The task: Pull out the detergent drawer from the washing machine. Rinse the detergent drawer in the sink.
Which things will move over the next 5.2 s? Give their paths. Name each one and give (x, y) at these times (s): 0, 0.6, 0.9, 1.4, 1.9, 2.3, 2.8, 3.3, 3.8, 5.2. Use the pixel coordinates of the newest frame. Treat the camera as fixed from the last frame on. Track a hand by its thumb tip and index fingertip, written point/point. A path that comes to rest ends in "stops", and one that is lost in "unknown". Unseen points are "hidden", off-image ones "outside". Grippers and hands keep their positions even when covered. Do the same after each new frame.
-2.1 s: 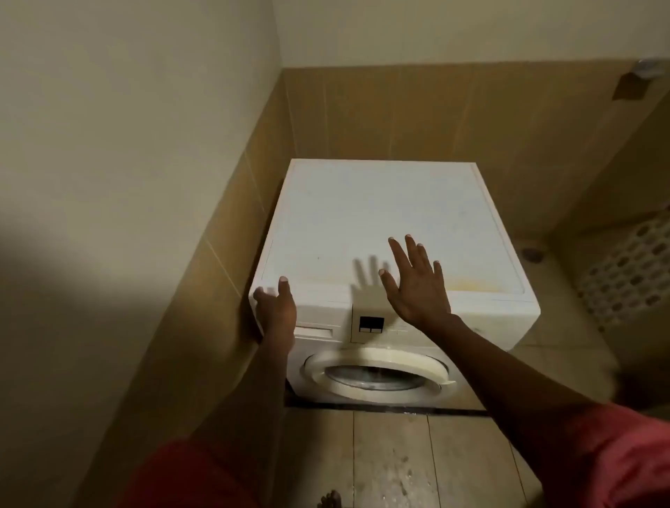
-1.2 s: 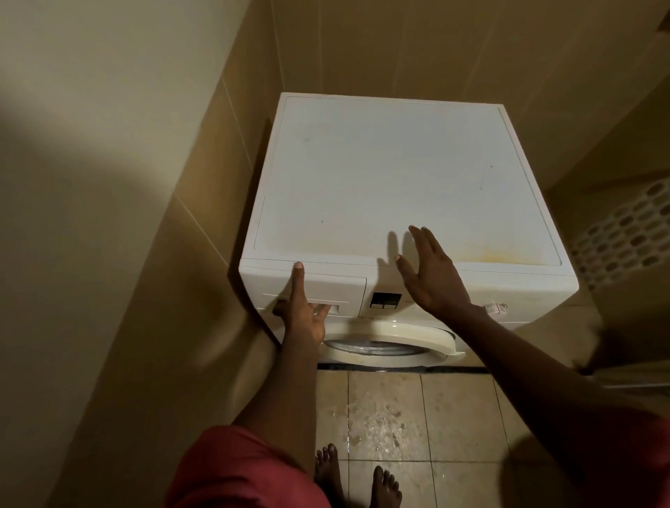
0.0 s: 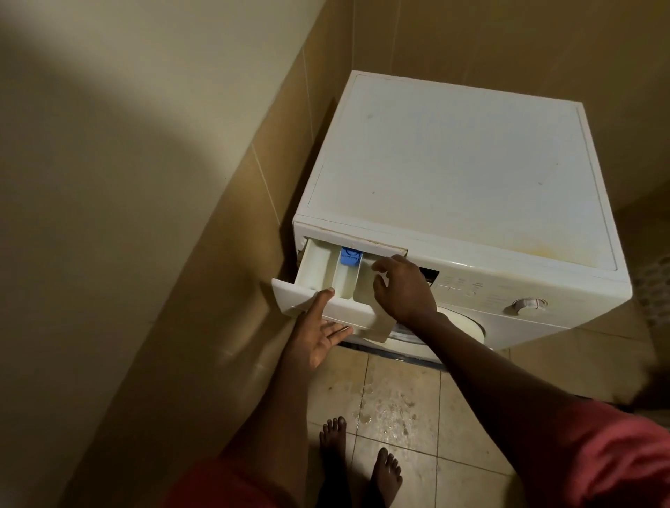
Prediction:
white detergent drawer with blue insert: (335, 285) (333, 290) (333, 290) (331, 293) (344, 336) (405, 376) outside outside hidden hidden
left hand: (337, 298)/(327, 302) (334, 311)/(329, 314) (334, 311)/(330, 315) (332, 319)/(329, 323) (329, 365)/(325, 364) (377, 395)/(363, 381) outside outside unknown
right hand: (378, 277)/(373, 267) (339, 287)/(348, 255) (338, 291)/(348, 257) (339, 303)/(344, 264) (361, 331)/(363, 308) (474, 359)/(476, 333) outside unknown

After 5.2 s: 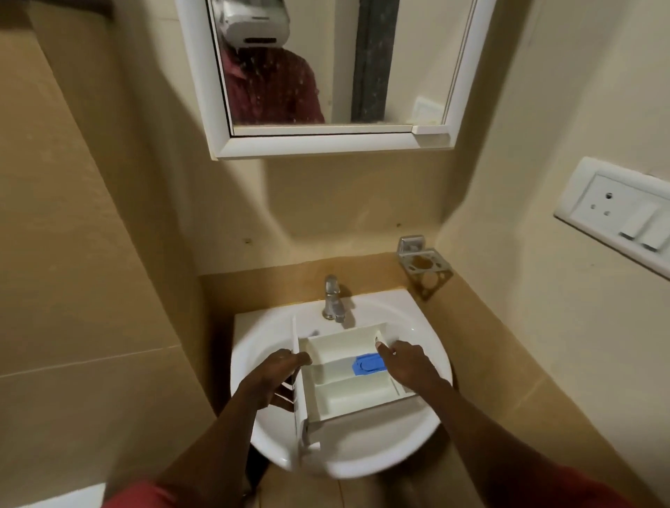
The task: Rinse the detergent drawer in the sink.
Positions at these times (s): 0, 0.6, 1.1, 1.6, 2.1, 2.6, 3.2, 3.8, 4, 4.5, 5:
white detergent drawer with blue insert: (348, 376) (350, 364) (354, 357) (352, 355) (349, 362) (348, 359) (347, 359) (347, 361) (349, 360) stops
left hand: (310, 361)/(304, 370) (321, 357)/(309, 352) (325, 351)/(305, 347) (321, 351)/(305, 349) (325, 359)/(308, 354) (324, 357)/(307, 357) (322, 356)/(306, 356) (317, 356)/(303, 355) (320, 356)/(303, 354) (317, 357)/(306, 350) (325, 356)/(315, 348)
right hand: (379, 342)/(389, 358) (348, 298)/(357, 297) (330, 286)/(338, 287) (352, 293)/(350, 281) (325, 352)/(330, 353) (338, 352)/(346, 358) (335, 341)/(345, 333) (332, 352)/(329, 359) (354, 337)/(356, 335) (323, 350)/(324, 355) (324, 344)/(318, 342)

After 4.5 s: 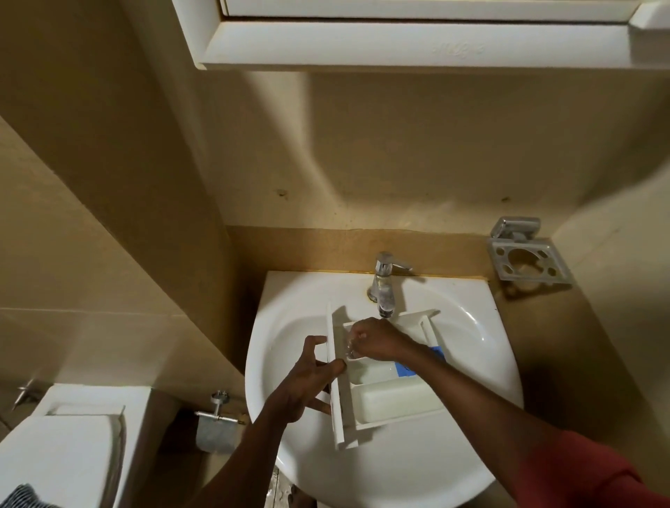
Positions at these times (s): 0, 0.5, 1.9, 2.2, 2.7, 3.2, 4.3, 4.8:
white detergent drawer with blue insert: (384, 375) (391, 375) (377, 374) (377, 372) (381, 372) (382, 375) (386, 371) (398, 379)
left hand: (345, 361)/(334, 345) (356, 362)/(347, 344) (342, 362)/(330, 349) (337, 359)/(324, 345) (347, 361)/(328, 344) (348, 364)/(335, 351) (349, 365)/(332, 343) (370, 371)/(349, 345)
right hand: (357, 345)/(357, 349) (360, 337)/(354, 332) (375, 334)/(361, 322) (399, 314)/(399, 318) (383, 336)/(389, 326) (341, 341)/(345, 339) (394, 314)/(389, 321) (405, 312)/(408, 317)

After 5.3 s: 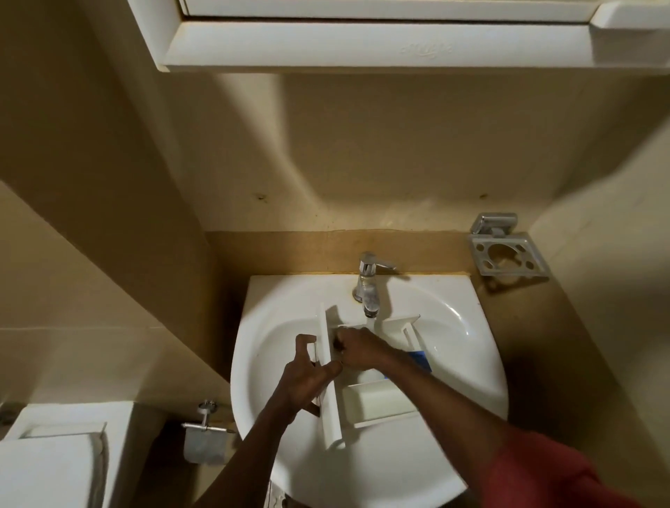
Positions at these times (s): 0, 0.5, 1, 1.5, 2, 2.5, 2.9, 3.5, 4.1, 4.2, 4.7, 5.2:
white detergent drawer with blue insert: (374, 375) (370, 374) (376, 385) (362, 396) (347, 380) (345, 366) (336, 354) (346, 364) (338, 361) (334, 362) (344, 364) (349, 362)
left hand: (340, 366)/(322, 345) (325, 366)/(300, 335) (308, 338)/(311, 351) (333, 347)/(320, 337) (312, 369)/(310, 357) (310, 355)/(303, 333) (304, 349)/(287, 318) (309, 355)/(296, 329) (301, 354)/(295, 325) (297, 355)/(292, 327) (312, 356)/(300, 326) (314, 357)/(308, 327)
right hand: (341, 351)/(337, 348) (386, 324)/(399, 317) (403, 337)/(401, 331) (359, 333)/(357, 328) (397, 311)/(391, 305) (377, 315)/(379, 308) (361, 364)/(375, 322) (368, 338)/(376, 324) (382, 317)/(380, 321) (381, 314)/(377, 309) (367, 337)/(380, 311) (366, 321)/(359, 320)

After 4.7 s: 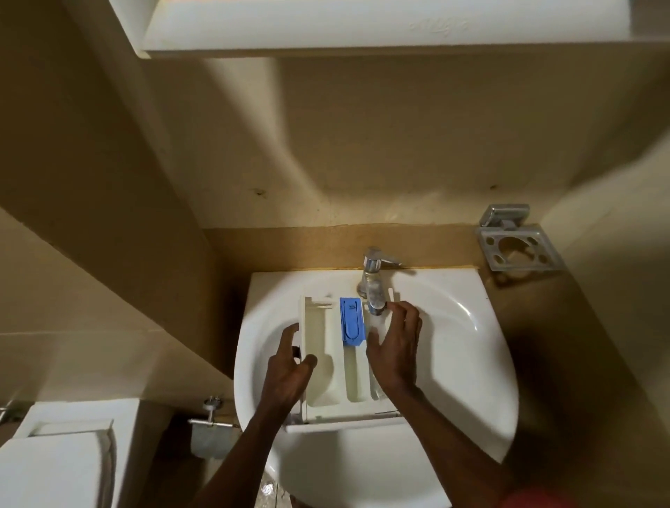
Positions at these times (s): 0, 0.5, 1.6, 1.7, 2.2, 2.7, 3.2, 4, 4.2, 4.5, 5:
white detergent drawer with blue insert: (350, 362) (355, 361) (354, 355) (351, 354) (351, 352) (348, 352) (352, 357) (368, 361) stops
left hand: (316, 354)/(304, 325) (319, 355)/(312, 325) (315, 345)/(305, 317) (316, 341)/(303, 313) (314, 341)/(308, 314) (306, 344)/(302, 322) (312, 344)/(305, 321) (332, 353)/(323, 341) (329, 350)/(326, 346) (331, 354)/(324, 351) (336, 359)/(326, 356)
right hand: (373, 335)/(386, 308) (371, 318)/(364, 317) (396, 386)/(378, 379) (392, 381)/(377, 379) (424, 382)/(396, 379) (381, 352)/(384, 346) (388, 336)/(389, 309) (419, 360)/(418, 360) (425, 341)/(415, 332) (399, 360)/(386, 346) (376, 385)/(364, 370)

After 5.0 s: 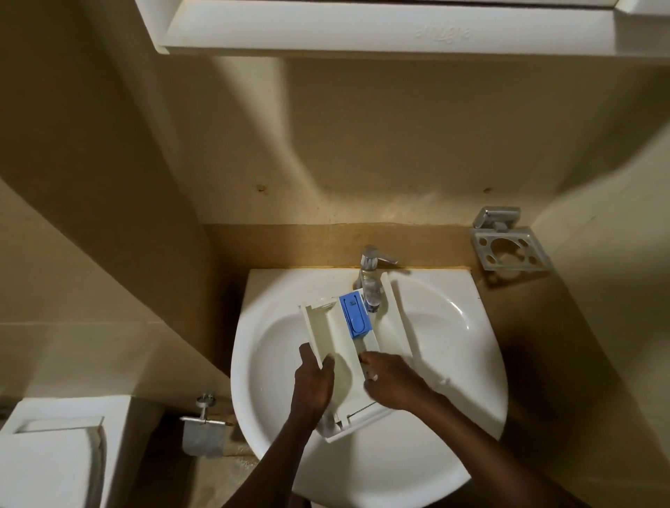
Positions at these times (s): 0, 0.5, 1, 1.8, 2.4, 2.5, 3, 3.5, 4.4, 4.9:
white detergent drawer with blue insert: (363, 360) (368, 360) (361, 357) (359, 359) (358, 360) (356, 359) (351, 354) (356, 352) (357, 354) (354, 359)
left hand: (331, 354)/(322, 352) (334, 356)/(325, 356) (328, 354)/(319, 352) (328, 351)/(320, 350) (326, 345)/(317, 348) (325, 338)/(315, 345) (318, 338)/(311, 337) (323, 337)/(319, 337) (318, 331)/(320, 337) (315, 329)/(318, 336)
right hand: (370, 380)/(358, 366) (363, 395)/(353, 353) (392, 363)/(385, 340) (373, 371)/(381, 348) (366, 336)/(356, 321) (351, 341)/(339, 318) (375, 375)/(371, 363) (390, 385)/(395, 394) (396, 352)/(412, 346) (385, 318)/(391, 295)

